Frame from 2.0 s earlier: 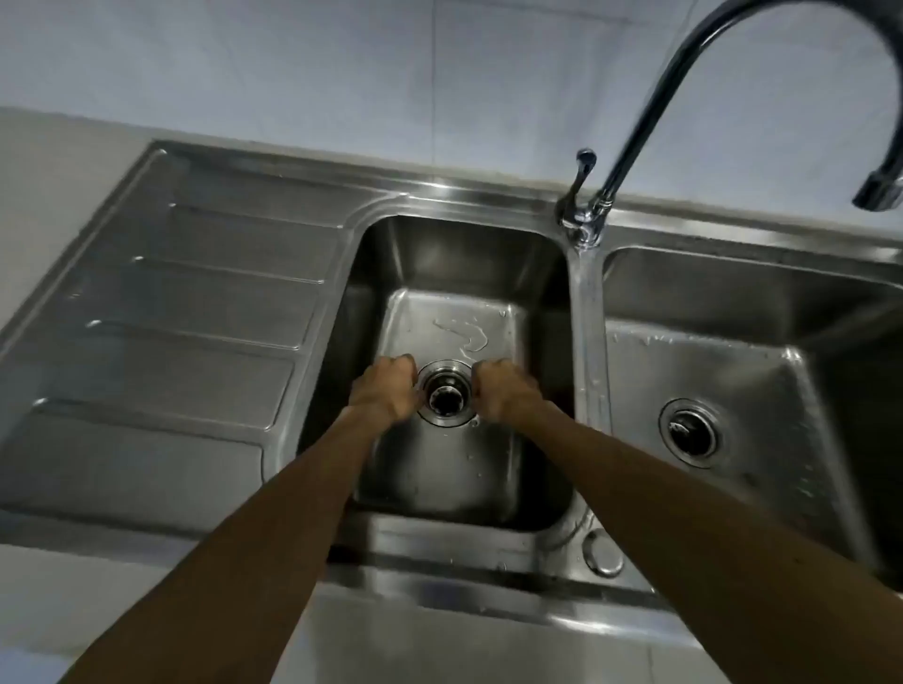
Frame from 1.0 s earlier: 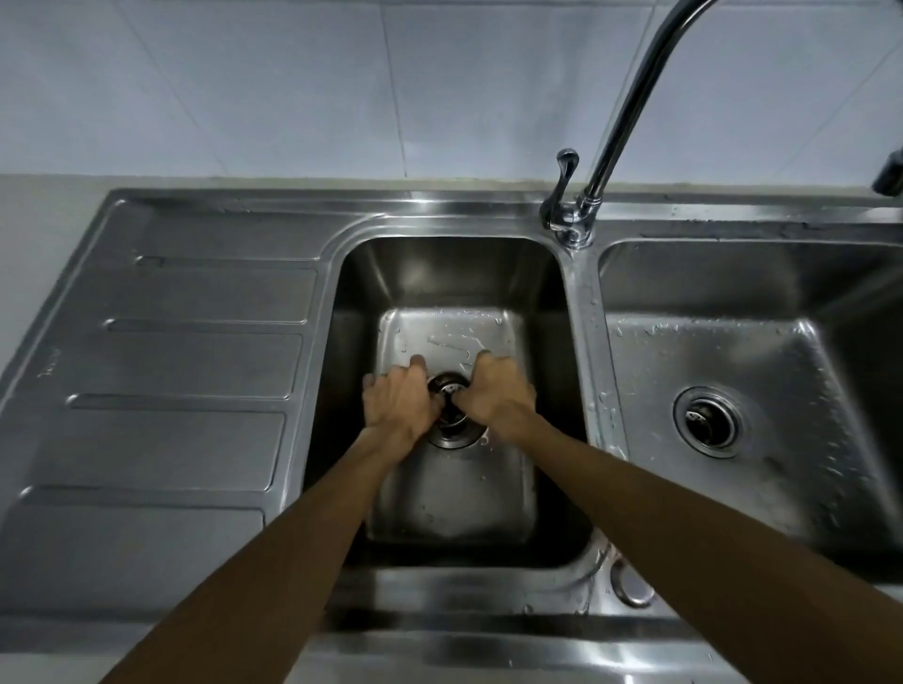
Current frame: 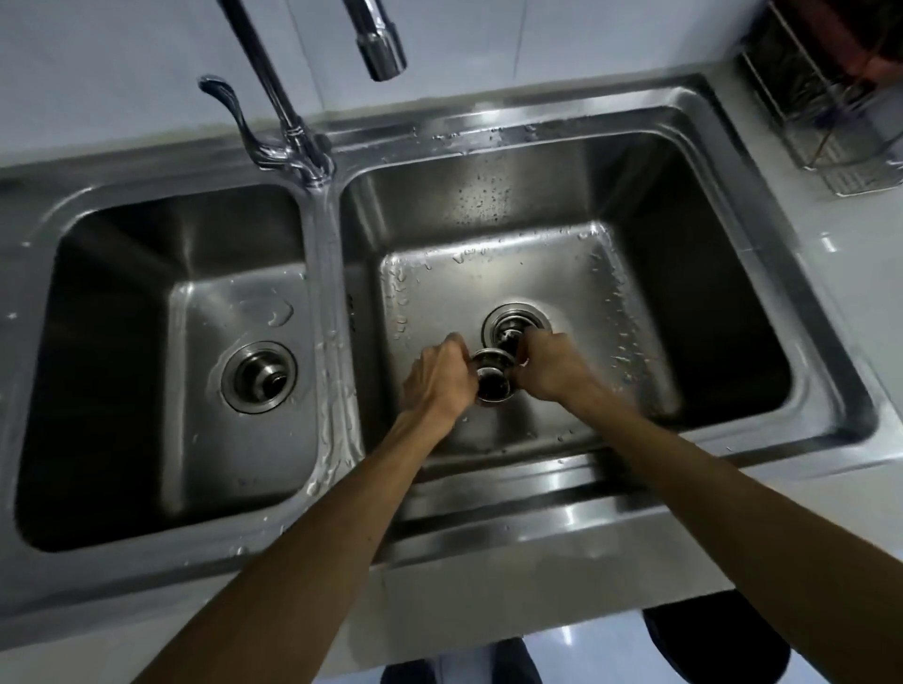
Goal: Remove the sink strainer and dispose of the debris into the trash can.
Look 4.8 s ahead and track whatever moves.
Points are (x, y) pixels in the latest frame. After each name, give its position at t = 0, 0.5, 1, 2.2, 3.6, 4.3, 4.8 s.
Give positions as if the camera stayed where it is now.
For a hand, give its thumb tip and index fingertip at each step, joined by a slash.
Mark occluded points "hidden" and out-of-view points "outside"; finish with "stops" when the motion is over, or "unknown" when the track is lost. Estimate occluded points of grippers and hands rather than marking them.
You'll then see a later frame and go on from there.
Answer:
round metal sink strainer: (515, 331) (515, 331) (515, 331) (564, 365) (588, 392) stops
left hand: (468, 363)/(466, 351) (454, 378)/(455, 370) (488, 325)/(474, 322) (554, 362)/(535, 337) (591, 386)/(562, 372) (590, 400)/(528, 357) (592, 400)/(526, 362)
right hand: (511, 371)/(521, 356) (510, 383)/(510, 367) (552, 343)/(559, 338) (575, 360)/(591, 349) (589, 348)/(608, 351) (896, 75)/(891, 73) outside/(885, 60)

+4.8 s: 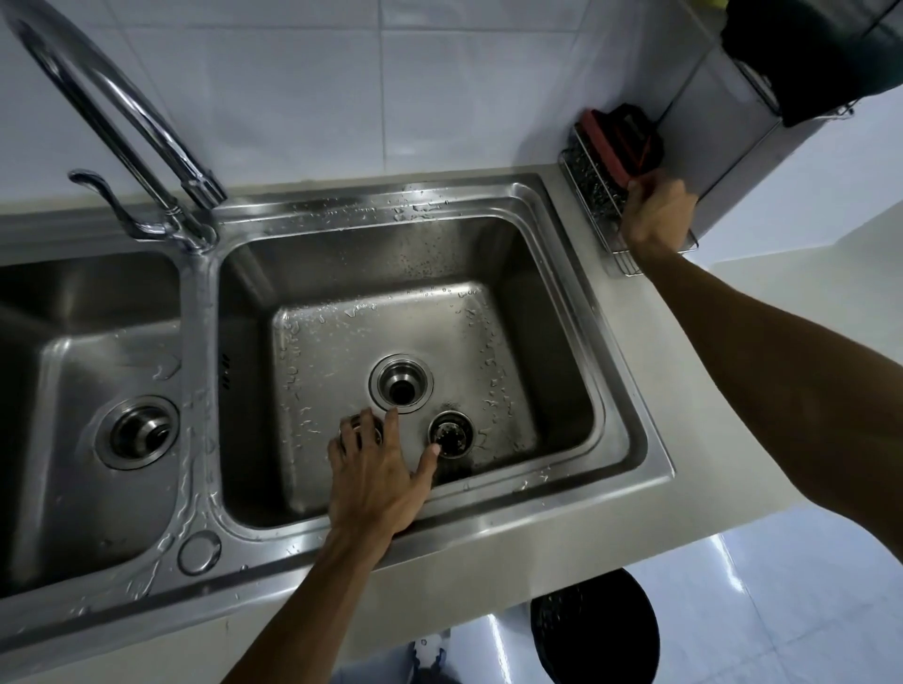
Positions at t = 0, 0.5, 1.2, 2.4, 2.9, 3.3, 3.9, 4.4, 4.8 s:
round metal sink strainer: (359, 435) (359, 435) (359, 435) (689, 653) outside (609, 644) (578, 625) stops
thin red stick: hidden (482, 355) (482, 419) (834, 683) outside (624, 671) (590, 647) (588, 641) (590, 636)
left hand: (432, 443)/(389, 410) (432, 444)/(387, 409) (360, 468)/(339, 399) outside/(688, 577) outside/(734, 655) (603, 667)/(610, 614) (570, 642)/(580, 600) stops
right hand: (645, 183)/(638, 183) (500, 371)/(480, 364) (469, 435)/(481, 420) outside outside outside/(639, 683) (601, 657)/(597, 652) (599, 646)/(596, 646) (604, 646)/(601, 645)

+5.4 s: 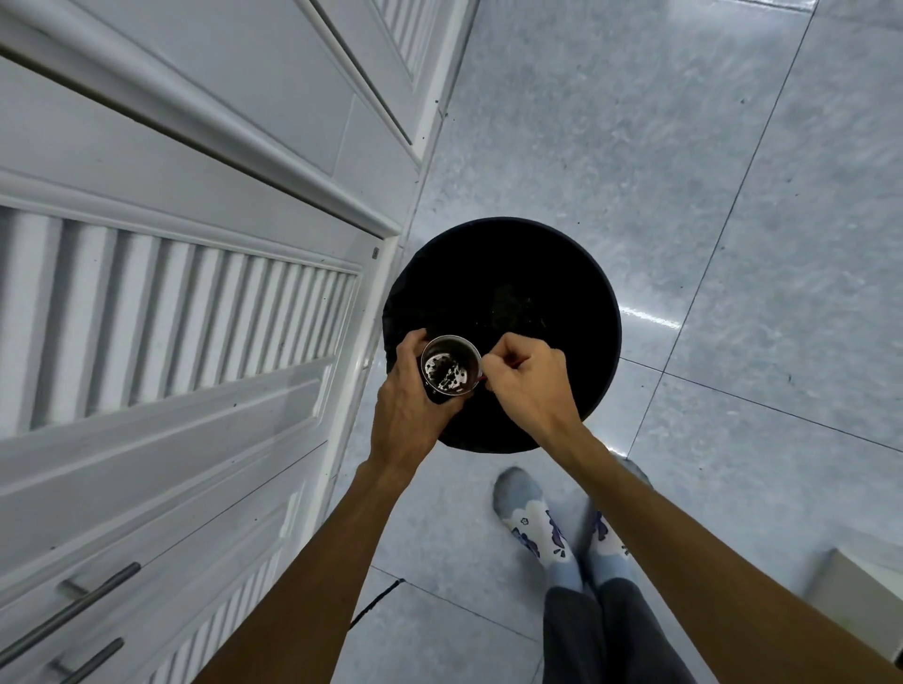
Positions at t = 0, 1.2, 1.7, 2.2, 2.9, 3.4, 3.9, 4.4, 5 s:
thin red stick: (481, 371) (491, 356) (489, 357) (478, 357) (483, 363) (482, 362) (488, 348) (492, 354) (490, 365)
left hand: (478, 388)/(424, 332) (473, 394)/(439, 336) (476, 390)/(441, 334) (478, 388)/(441, 332) (462, 396)/(437, 332) (472, 391)/(429, 320) (466, 397)/(437, 339) (469, 397)/(439, 341) (471, 398)/(445, 346)
right hand: (492, 358)/(487, 370) (515, 347)/(506, 354) (512, 345)/(503, 352) (495, 347)/(485, 351) (498, 350)/(490, 355) (491, 360)/(486, 365) (502, 354)/(496, 355) (509, 365)/(501, 366) (503, 367)/(497, 368)

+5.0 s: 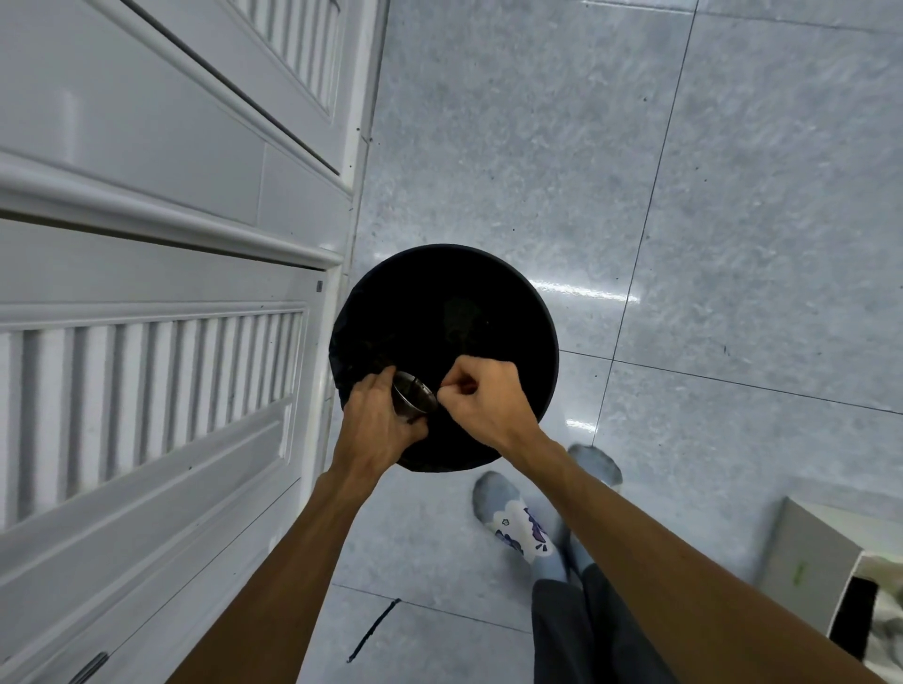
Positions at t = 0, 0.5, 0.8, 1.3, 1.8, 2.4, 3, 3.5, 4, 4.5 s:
right hand: (451, 389)/(445, 391) (457, 378)/(448, 381) (461, 378)/(453, 382) (461, 380)/(453, 383) (455, 387)/(447, 391) (457, 389)/(451, 393) (458, 385)/(452, 389) (448, 403)/(442, 407) (463, 382)/(457, 384) (458, 370)/(451, 372)

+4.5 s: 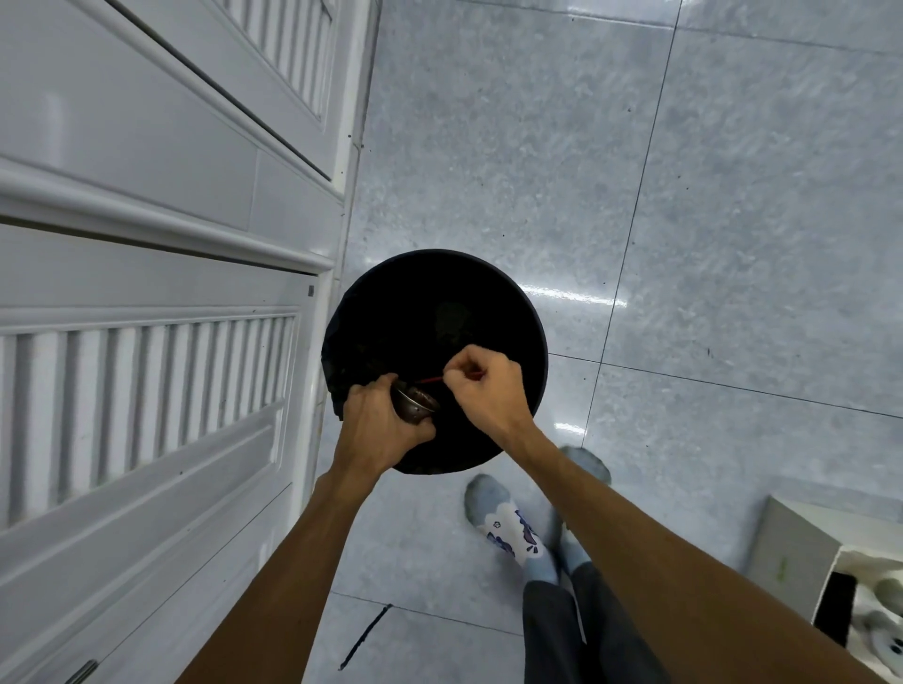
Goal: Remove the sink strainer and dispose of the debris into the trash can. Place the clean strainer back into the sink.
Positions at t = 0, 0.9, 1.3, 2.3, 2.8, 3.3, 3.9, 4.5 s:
round metal sink strainer: (412, 402) (417, 398) (416, 402) (421, 403) (430, 406) (419, 413) hidden hidden
thin red stick: (433, 379) (446, 396) (441, 381) (444, 385) (461, 385) (479, 385) hidden hidden
right hand: (450, 372)/(443, 374) (454, 381)/(450, 387) (456, 366)/(454, 374) (456, 383)/(452, 385) (467, 384)/(467, 387) (498, 379)/(489, 383) unknown

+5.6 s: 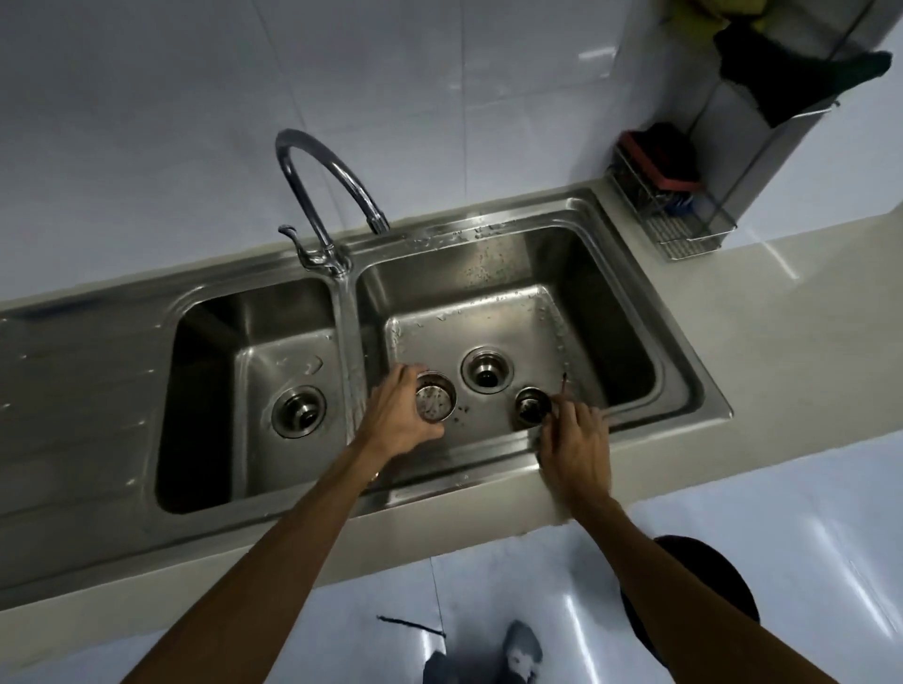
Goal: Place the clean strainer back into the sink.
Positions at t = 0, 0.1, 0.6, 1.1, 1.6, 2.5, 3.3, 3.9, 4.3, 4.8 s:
round metal sink strainer: (433, 399) (443, 393) (464, 395) (465, 385) (466, 375) hidden hidden hidden hidden hidden
round metal sink strainer: (532, 406) (532, 406) (532, 406) (532, 406) (535, 406) (572, 394) (753, 602) (687, 597) (679, 598) (673, 600)
thin red stick: (563, 386) (576, 386) (570, 386) (570, 385) (572, 386) (650, 430) (819, 652) (704, 619) (707, 617) (696, 619)
left hand: (443, 430)/(425, 369) (450, 424)/(437, 367) (464, 429)/(458, 385) (493, 422)/(511, 373) (520, 414)/(556, 394) (574, 432)/(565, 358) (749, 633)/(753, 570) (683, 619)/(691, 575) (672, 617)/(683, 580) (668, 619)/(675, 581)
right hand: (552, 419)/(556, 410) (558, 418)/(563, 405) (556, 419)/(564, 400) (555, 419)/(562, 404) (556, 421)/(562, 408) (653, 467)/(650, 439) outside/(835, 674) (707, 624)/(710, 623) (707, 621)/(713, 621) (699, 623)/(704, 625)

